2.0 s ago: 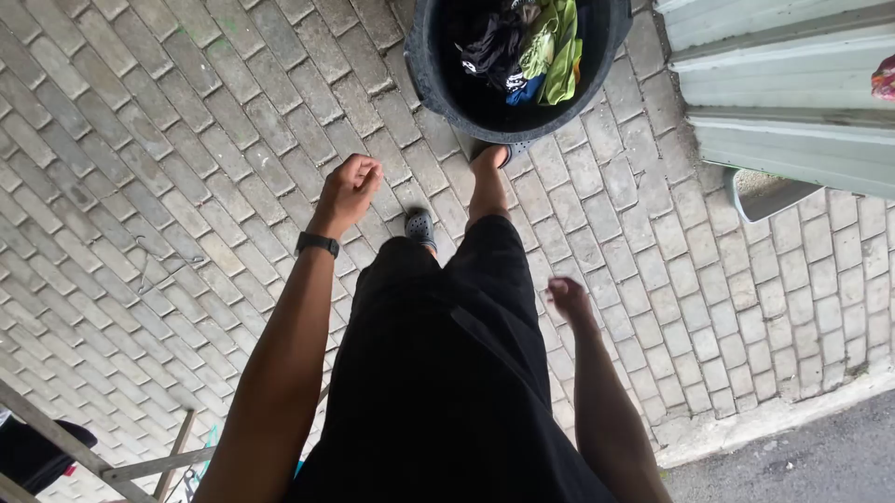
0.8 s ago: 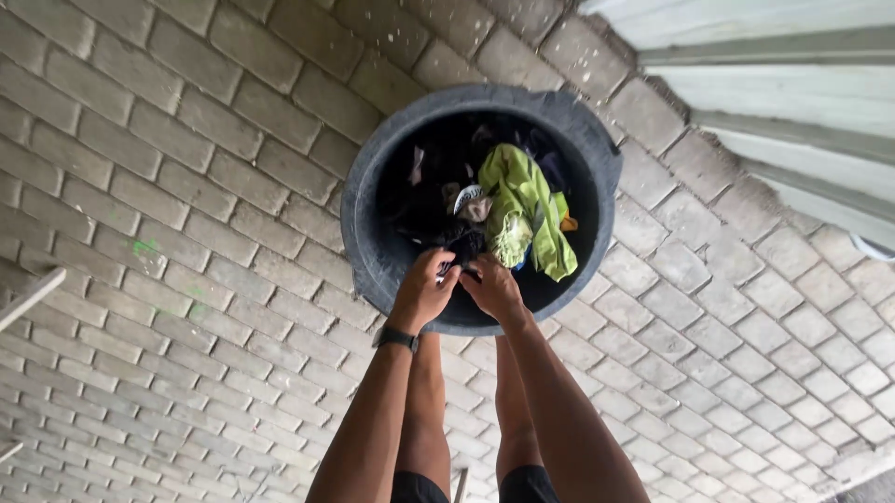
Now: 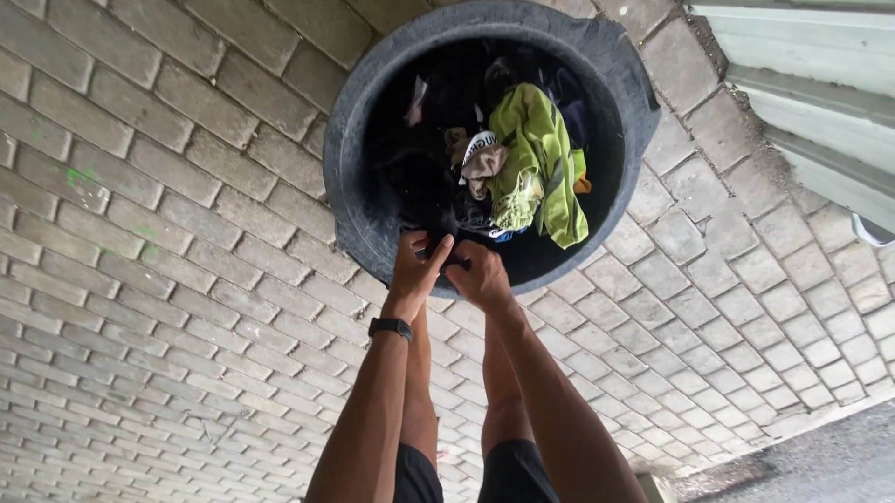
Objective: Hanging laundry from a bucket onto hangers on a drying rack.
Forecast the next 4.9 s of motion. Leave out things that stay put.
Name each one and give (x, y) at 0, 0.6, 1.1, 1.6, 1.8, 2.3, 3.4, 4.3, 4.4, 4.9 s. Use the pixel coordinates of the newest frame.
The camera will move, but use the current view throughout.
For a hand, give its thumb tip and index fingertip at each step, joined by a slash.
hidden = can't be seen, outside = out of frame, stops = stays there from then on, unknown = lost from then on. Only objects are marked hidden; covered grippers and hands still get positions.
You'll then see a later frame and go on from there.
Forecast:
black printed T-shirt: (441, 231) (415, 331) outside hidden hidden hidden outside outside outside outside
left hand: (447, 241)/(427, 231) (412, 411)/(395, 348) outside unknown
right hand: (455, 261)/(467, 264) (434, 466)/(446, 456) outside unknown

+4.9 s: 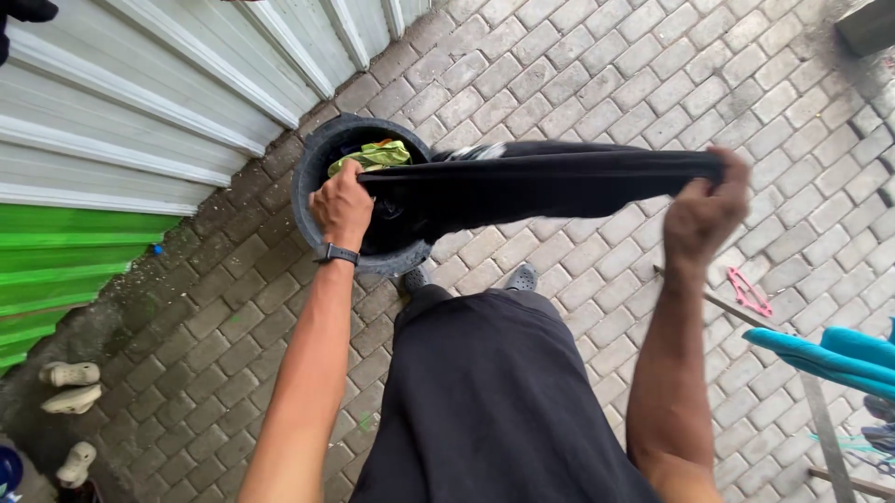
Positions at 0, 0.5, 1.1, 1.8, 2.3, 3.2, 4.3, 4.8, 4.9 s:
black printed T-shirt: (524, 184) (565, 184) (487, 182) (482, 256) (543, 203) (497, 224) (524, 126) (524, 111) (524, 124)
left hand: (362, 181)/(364, 171) (368, 151)/(354, 127) (311, 143)/(308, 97) (322, 219)/(337, 201) (420, 204)/(419, 197) (458, 239)/(469, 204) (520, 292)/(519, 258) (561, 182)/(556, 153) (558, 177)/(553, 148)
right hand: (696, 179)/(698, 148) (765, 166)/(779, 158) (695, 158)/(685, 126) (691, 242)/(666, 238) (697, 172)/(691, 154) (486, 193)/(503, 182) (567, 157)/(530, 147) (573, 142)/(522, 129) (571, 141)/(521, 127)

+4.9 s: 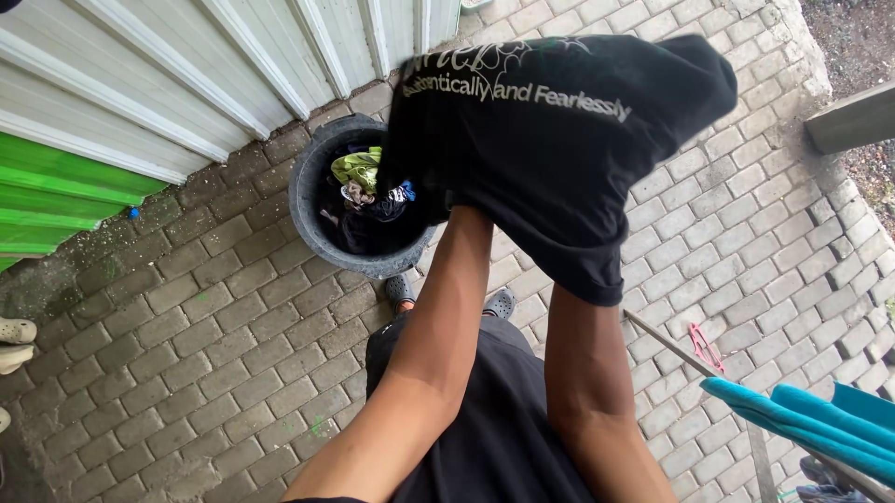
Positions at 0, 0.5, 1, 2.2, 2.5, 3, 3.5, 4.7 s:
black printed T-shirt: (545, 147) (525, 181) (534, 173) (517, 192) (506, 215) (523, 251) (531, 249) (485, 302)
left hand: (564, 202)/(563, 176) (509, 217)/(509, 191) (502, 225)/(502, 199) (489, 229)/(490, 207) (478, 235)/(480, 212) (452, 218)/(456, 198) (439, 146)/(442, 131) (457, 276)/(458, 256)
right hand: (591, 165)/(546, 146) (640, 216)/(598, 196) (670, 254)/(633, 233) (670, 243)/(648, 225) (675, 233)/(655, 216) (656, 254)/(643, 238) (658, 262)/(648, 246) (534, 267)/(531, 263)

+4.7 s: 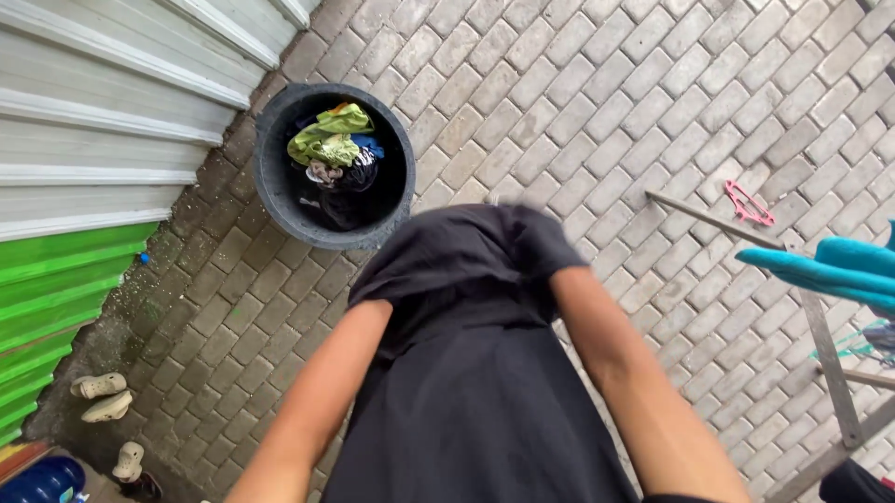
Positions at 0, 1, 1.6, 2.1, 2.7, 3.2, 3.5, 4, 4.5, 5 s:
black printed T-shirt: (468, 258) (498, 184) (472, 173) (432, 156) (426, 141) (525, 147) (592, 147) (458, 181) (306, 186) (336, 200)
left hand: (432, 241)/(429, 218) (253, 184)/(275, 178) (188, 191)/(193, 203) (94, 197)/(98, 169) (155, 196)/(136, 182) (489, 187)/(478, 169) (485, 210)/(463, 206) (427, 224)/(421, 205) (351, 225)/(351, 182) (263, 151)/(238, 145)
right hand: (509, 205)/(505, 201) (763, 163)/(746, 142) (748, 124)/(768, 108) (824, 81)/(867, 57) (716, 17)/outside (559, 93)/(596, 49) (778, 73)/(853, 44) (814, 102)/(847, 100) (389, 234)/(396, 188) (414, 214)/(394, 175)

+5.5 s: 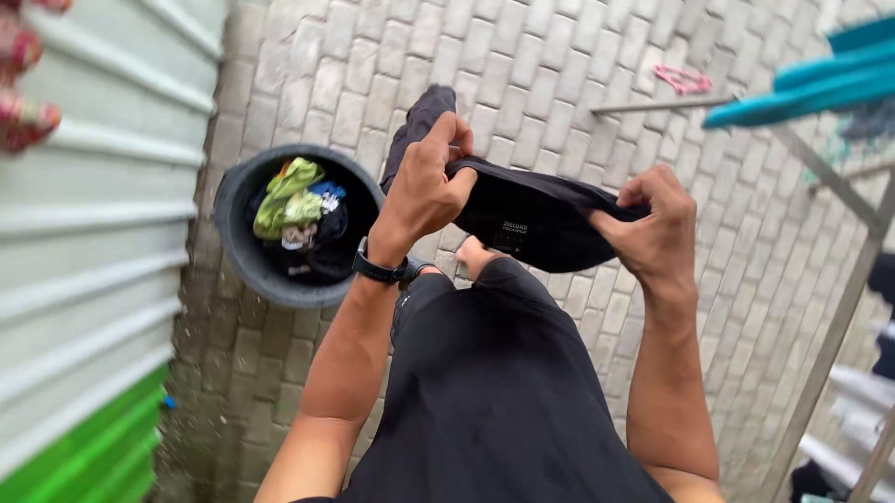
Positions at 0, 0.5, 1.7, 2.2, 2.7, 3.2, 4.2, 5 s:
black printed T-shirt: (524, 217) (727, 182) (873, 87) (875, 135) (873, 199) (867, 218) (894, 267) (771, 220)
white wire hanger: hidden hidden outside outside outside outside outside (842, 341)
left hand: (460, 162)/(458, 140) (725, 85)/(753, 60) outside outside outside outside outside (758, 202)/(792, 207)
right hand: (600, 208)/(627, 202) (792, 254)/(813, 227) outside outside outside outside outside (759, 332)/(713, 331)

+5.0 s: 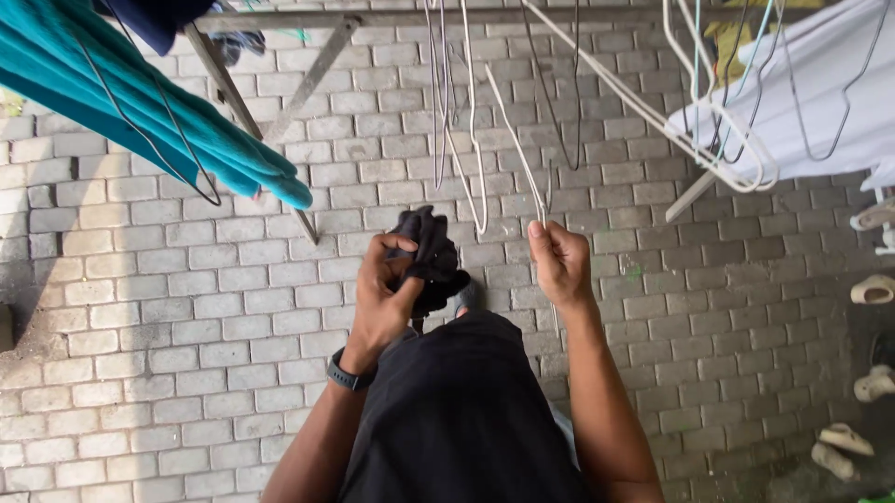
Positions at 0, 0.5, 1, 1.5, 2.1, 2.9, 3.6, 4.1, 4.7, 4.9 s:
black printed T-shirt: (428, 258) (381, 319) (311, 341) (269, 352) (268, 320) (352, 256) (341, 284) (276, 293) (237, 318) (214, 335)
white wire hanger: (524, 168) (402, 328) (341, 342) (326, 341) (337, 319) (446, 275) (445, 299) (385, 300) (297, 309) (304, 323)
left hand: (416, 280)/(409, 244) (338, 275)/(366, 281) (253, 306)/(280, 331) (244, 318)/(263, 324) (259, 289)/(247, 284) (310, 270)/(265, 224) (239, 269)/(220, 252) (355, 300)/(313, 299) (261, 303)/(180, 342) (268, 314)/(189, 348)
right hand: (535, 227)/(544, 258) (437, 357)/(464, 370) (398, 376)/(386, 349) (400, 353)/(388, 346) (393, 338)/(367, 317) (446, 309)/(422, 292) (429, 329)/(408, 315) (399, 331)/(373, 329) (366, 324)/(338, 318) (344, 330)/(307, 318)

